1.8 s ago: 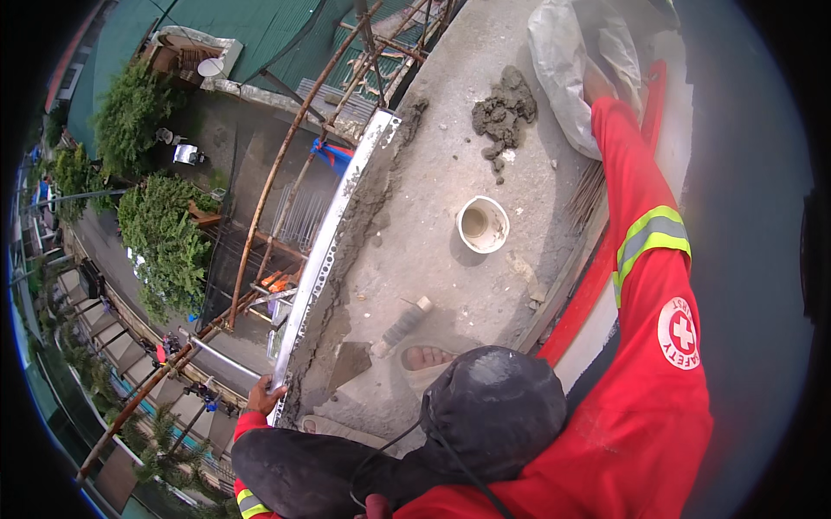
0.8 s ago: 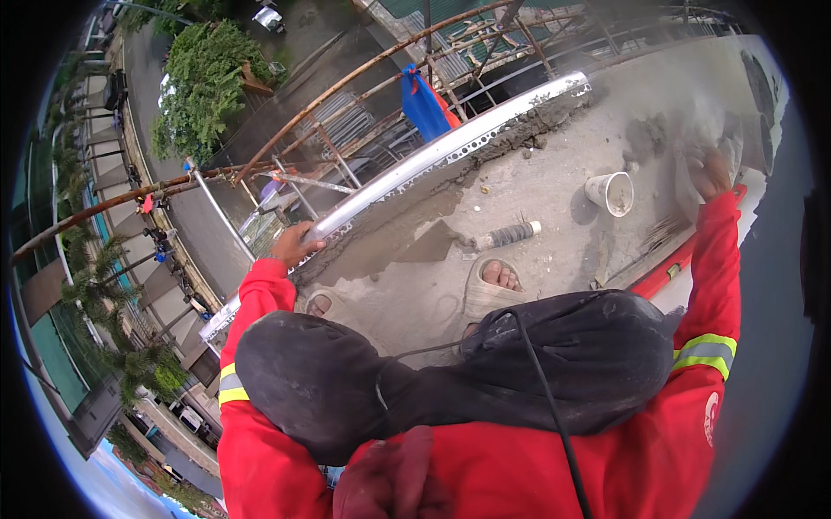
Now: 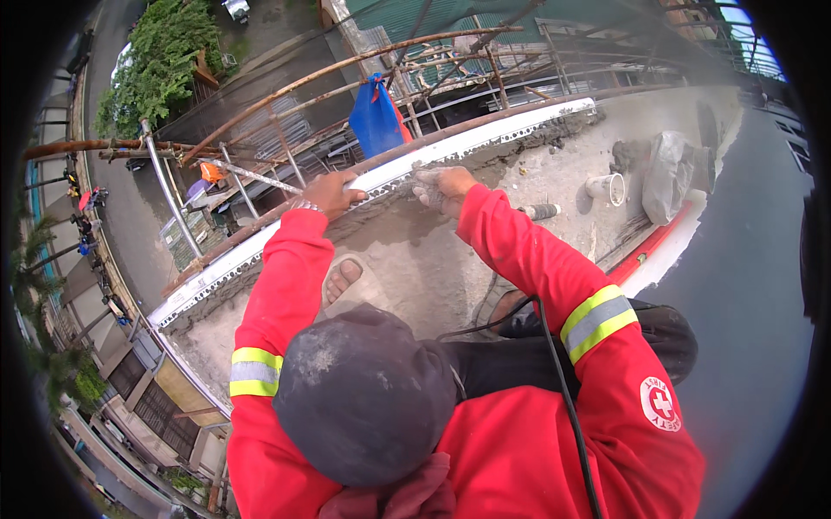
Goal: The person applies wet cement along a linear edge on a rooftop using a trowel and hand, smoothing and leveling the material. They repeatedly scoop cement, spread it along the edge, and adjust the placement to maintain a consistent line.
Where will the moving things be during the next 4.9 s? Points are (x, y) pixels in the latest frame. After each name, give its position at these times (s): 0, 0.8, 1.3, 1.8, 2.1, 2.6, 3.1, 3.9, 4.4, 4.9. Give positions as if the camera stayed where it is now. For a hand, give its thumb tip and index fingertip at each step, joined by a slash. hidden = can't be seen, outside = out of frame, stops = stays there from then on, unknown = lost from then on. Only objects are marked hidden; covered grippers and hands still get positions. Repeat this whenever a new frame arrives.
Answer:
long white perforated corner bead: (371, 183) (373, 181) (373, 179) (384, 172) (394, 169) (381, 173) (373, 178) stops
right hand: (420, 172)/(414, 173) (466, 159)/(460, 156) (498, 147)/(491, 142) (471, 155)/(466, 151) (440, 162)/(431, 163) (418, 178)/(414, 175) (432, 175)/(430, 171) (453, 165)/(452, 157) (502, 143)/(498, 138) (542, 126)/(540, 119)

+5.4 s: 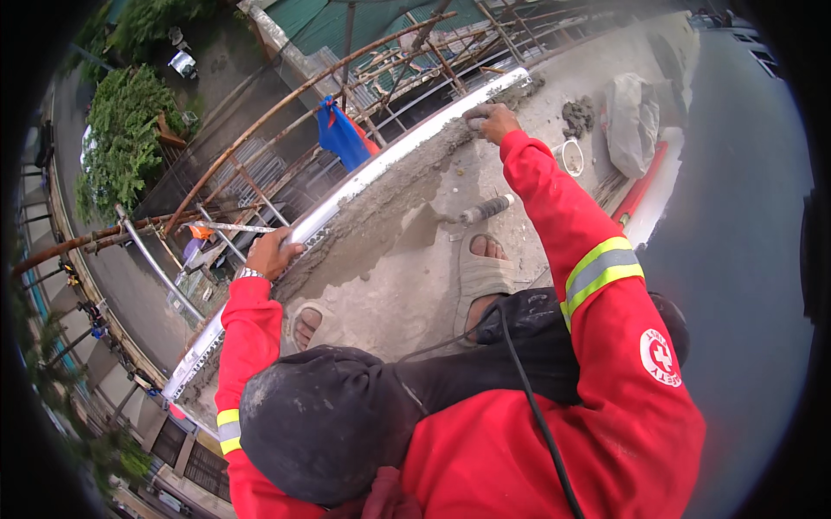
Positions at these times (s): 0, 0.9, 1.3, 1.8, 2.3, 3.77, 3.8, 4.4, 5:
right hand: (475, 120)/(469, 112) (454, 154)/(441, 139) (430, 179)/(416, 159) (421, 179)/(406, 154) (391, 208)/(383, 190) (350, 243)/(342, 215) (355, 241)/(347, 213) (408, 201)/(403, 176) (446, 162)/(453, 126)

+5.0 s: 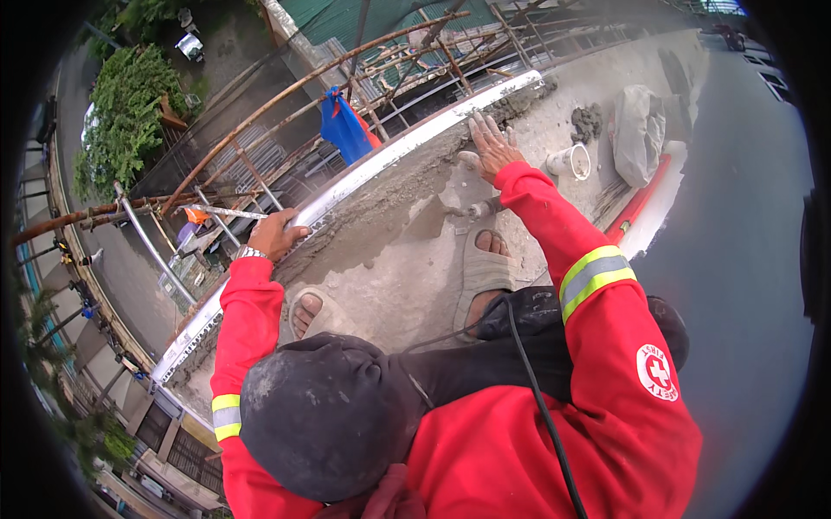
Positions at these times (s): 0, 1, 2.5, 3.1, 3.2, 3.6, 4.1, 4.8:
trowel with wrapped handle: (470, 211) (473, 211) (512, 212) (476, 211) (470, 206) (474, 213) (476, 202) hidden
left hand: (306, 231)/(297, 220) (298, 227)/(291, 227) (258, 379)/(264, 385) (192, 395)/(203, 398) (170, 400)/(184, 401) (137, 382)/(152, 379) (258, 488)/(264, 492) (356, 442)/(332, 438)
right hand: (456, 156)/(465, 122) (490, 190)/(499, 186) (542, 226)/(531, 211) (521, 242)/(514, 230) (521, 242)/(514, 230) (520, 239)/(511, 228) (521, 225)/(512, 221) (511, 184)/(505, 181)

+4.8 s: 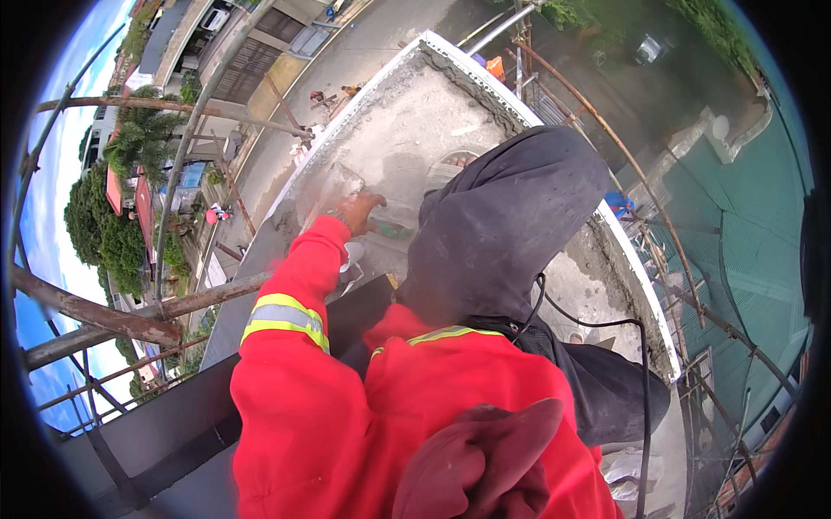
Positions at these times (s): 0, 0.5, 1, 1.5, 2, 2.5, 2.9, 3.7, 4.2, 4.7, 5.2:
trowel with wrapped handle: hidden hidden hidden hidden (678, 309) (544, 154) (515, 179) (517, 193) (518, 201) (519, 210) (516, 211)
long white perforated corner bead: (608, 218) (608, 218) (608, 218) (608, 218) (608, 218) (561, 164) (565, 168) (563, 155) (564, 164) stops
left hand: (375, 229)/(379, 204) (387, 245)/(399, 230) (367, 244)/(376, 233) (395, 133)/(392, 112) (433, 52)/(420, 43) (441, 56)/(434, 50) (442, 58)/(436, 53) (445, 62)/(438, 58) (444, 59)/(438, 57) (442, 46)/(442, 52) (443, 43)/(440, 50)
right hand: (599, 365)/(599, 361) (620, 342)/(620, 338) (635, 321)/(634, 317) (651, 376)/(652, 370) (676, 384)/(683, 373) (585, 260)/(595, 247) (539, 253)/(547, 250) (548, 273)/(553, 268) (547, 278)/(549, 271) (544, 283)/(540, 268) (536, 285)/(541, 271)

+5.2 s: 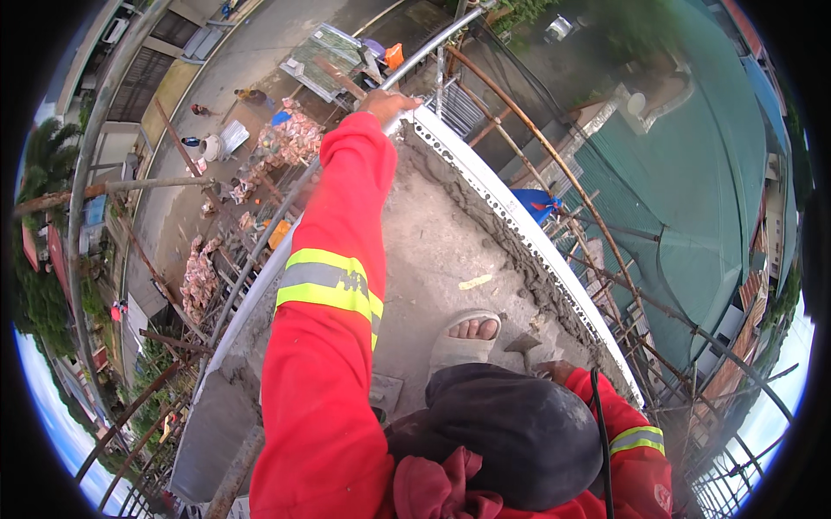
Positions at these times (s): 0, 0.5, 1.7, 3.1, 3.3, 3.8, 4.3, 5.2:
long white perforated corner bead: (532, 232) (530, 234) (522, 233) (515, 201) (510, 200) (507, 200) (504, 199) (500, 198)
left hand: (417, 103)/(405, 107) (404, 83)/(401, 103) (405, 93)/(400, 104) (416, 95)/(407, 107) stops
right hand: (535, 394)/(532, 371) (533, 394)/(529, 371) (544, 386)/(542, 368) (497, 175)/(500, 165) (481, 169)/(484, 159) stops

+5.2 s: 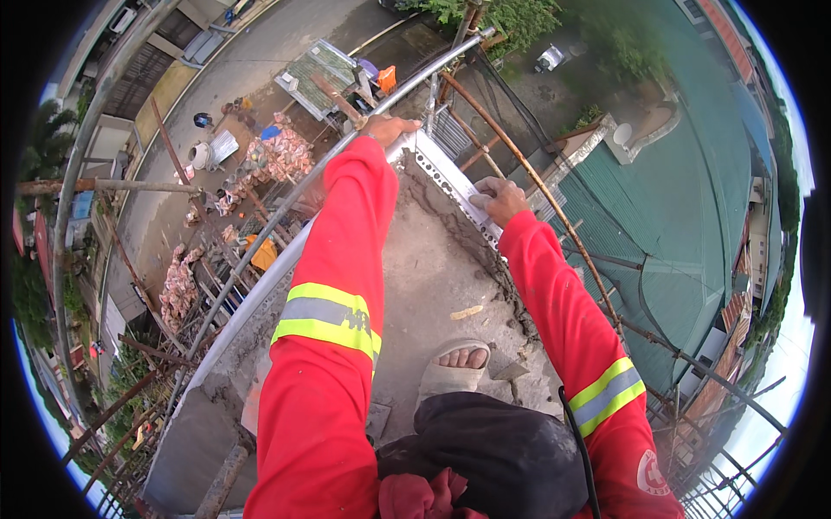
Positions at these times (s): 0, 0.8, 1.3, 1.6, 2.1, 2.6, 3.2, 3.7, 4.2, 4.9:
long white perforated corner bead: (491, 228) (490, 229) (489, 229) (488, 229) (489, 230) (489, 229) (488, 235) (509, 254) stops
left hand: (413, 126)/(403, 132) (418, 128)/(411, 130) (420, 129)/(415, 129) (421, 131)/(415, 129) (416, 160)/(408, 131) (412, 160)/(405, 133) (408, 161)/(401, 130) (403, 158)/(396, 131) stops
right hand: (473, 200)/(476, 189) (472, 200)/(475, 190) (472, 200)/(475, 190) (472, 199)/(475, 190) (472, 199)/(475, 190) (471, 200)/(475, 189) (469, 208)/(471, 190) (511, 263)/(515, 251) stops

